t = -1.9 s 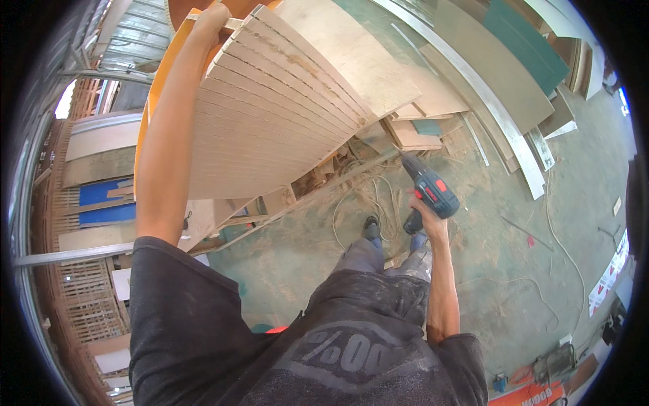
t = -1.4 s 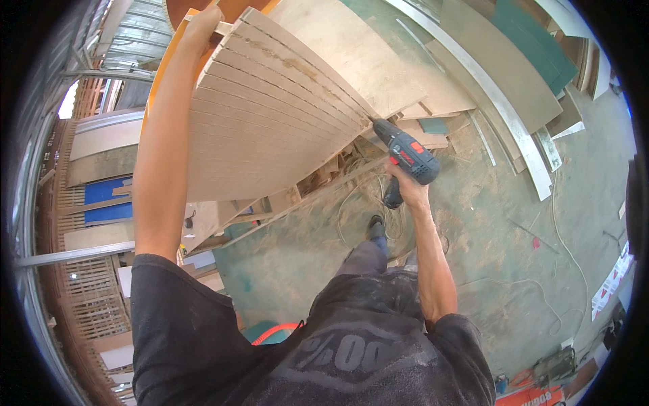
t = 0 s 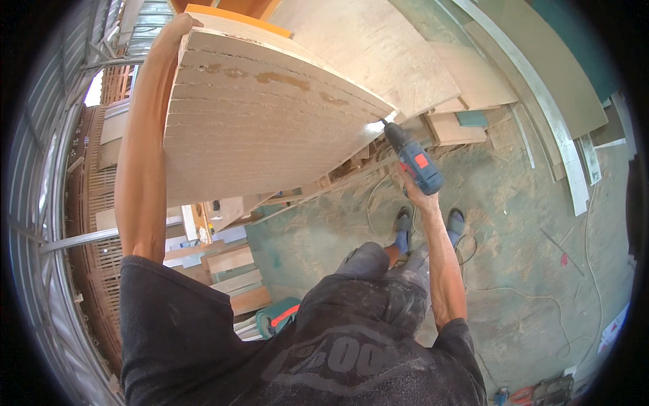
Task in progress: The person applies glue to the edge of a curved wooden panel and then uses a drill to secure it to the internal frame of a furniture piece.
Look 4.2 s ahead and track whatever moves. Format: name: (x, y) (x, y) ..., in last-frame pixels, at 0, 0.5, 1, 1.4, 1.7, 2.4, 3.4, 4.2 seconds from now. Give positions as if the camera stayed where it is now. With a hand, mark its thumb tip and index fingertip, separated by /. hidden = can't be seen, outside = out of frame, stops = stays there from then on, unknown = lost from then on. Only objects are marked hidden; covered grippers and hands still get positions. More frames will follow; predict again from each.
blue cordless drill: (416, 162) (416, 161) (423, 161) (465, 235) (448, 241) (291, 242) (233, 226) (233, 223)
left hand: (201, 7)/(208, 12) (201, 6)/(209, 11) (201, 4)/(209, 9) outside/(211, 4) (181, 58)/(190, 58) (179, 124)/(186, 122) (188, 144)/(194, 141) (194, 143)/(194, 142)
right hand: (401, 167)/(404, 161) (405, 167)/(409, 154) (407, 174)/(411, 166) (450, 242)/(453, 234) (444, 258)/(451, 246) (289, 259)/(288, 247) (238, 233)/(222, 211) (238, 229)/(221, 209)

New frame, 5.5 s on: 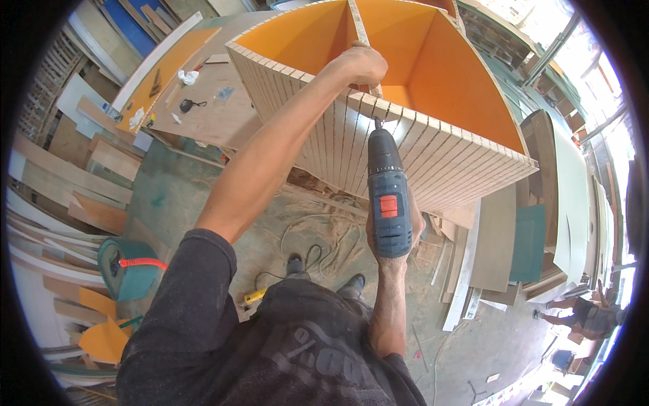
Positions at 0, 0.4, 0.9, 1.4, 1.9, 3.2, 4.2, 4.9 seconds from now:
blue cordless drill: (387, 196) (389, 196) (390, 196) (391, 196) (392, 196) (380, 246) (367, 220) (363, 217)
left hand: (360, 78)/(355, 77) (363, 80)/(358, 80) (365, 81)/(357, 79) (365, 80)/(359, 79) (363, 84)/(362, 78) (367, 62)/(362, 60) (368, 62)/(367, 59) (364, 63)/(362, 61)
right hand: (375, 200)/(392, 176) (377, 201)/(393, 176) (379, 201)/(394, 177) (382, 201)/(394, 180) (383, 199)/(394, 178) (358, 251)/(365, 245) (350, 223)/(358, 217) (351, 218)/(359, 213)

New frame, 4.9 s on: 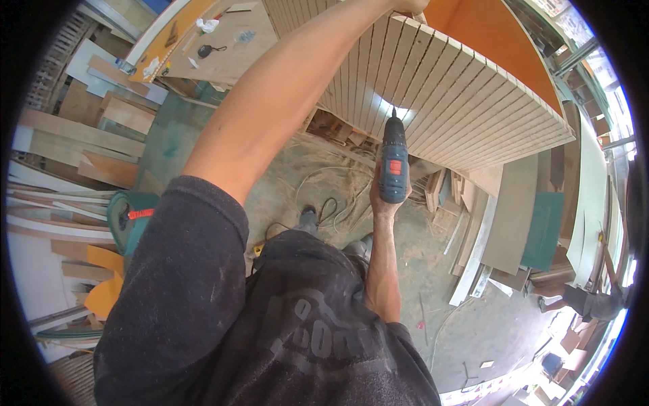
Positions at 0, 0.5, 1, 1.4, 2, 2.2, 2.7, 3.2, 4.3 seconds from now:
blue cordless drill: (393, 161) (395, 158) (395, 159) (394, 158) (393, 157) (391, 157) (392, 157) (394, 183) (369, 179)
left hand: (404, 10)/(401, 8) (406, 10)/(402, 9) (405, 14)/(403, 13) (406, 17)/(403, 15) (402, 19)/(401, 16) (400, 18)/(399, 16) (403, 19)/(401, 17) (403, 7)/(401, 4) outside
right hand: (381, 161)/(390, 156) (381, 160)/(397, 148) (383, 161)/(399, 148) (385, 161)/(399, 147) (385, 161)/(399, 147) (384, 160)/(399, 146) (383, 160)/(398, 146) (373, 181)/(380, 178) (356, 168)/(359, 170)

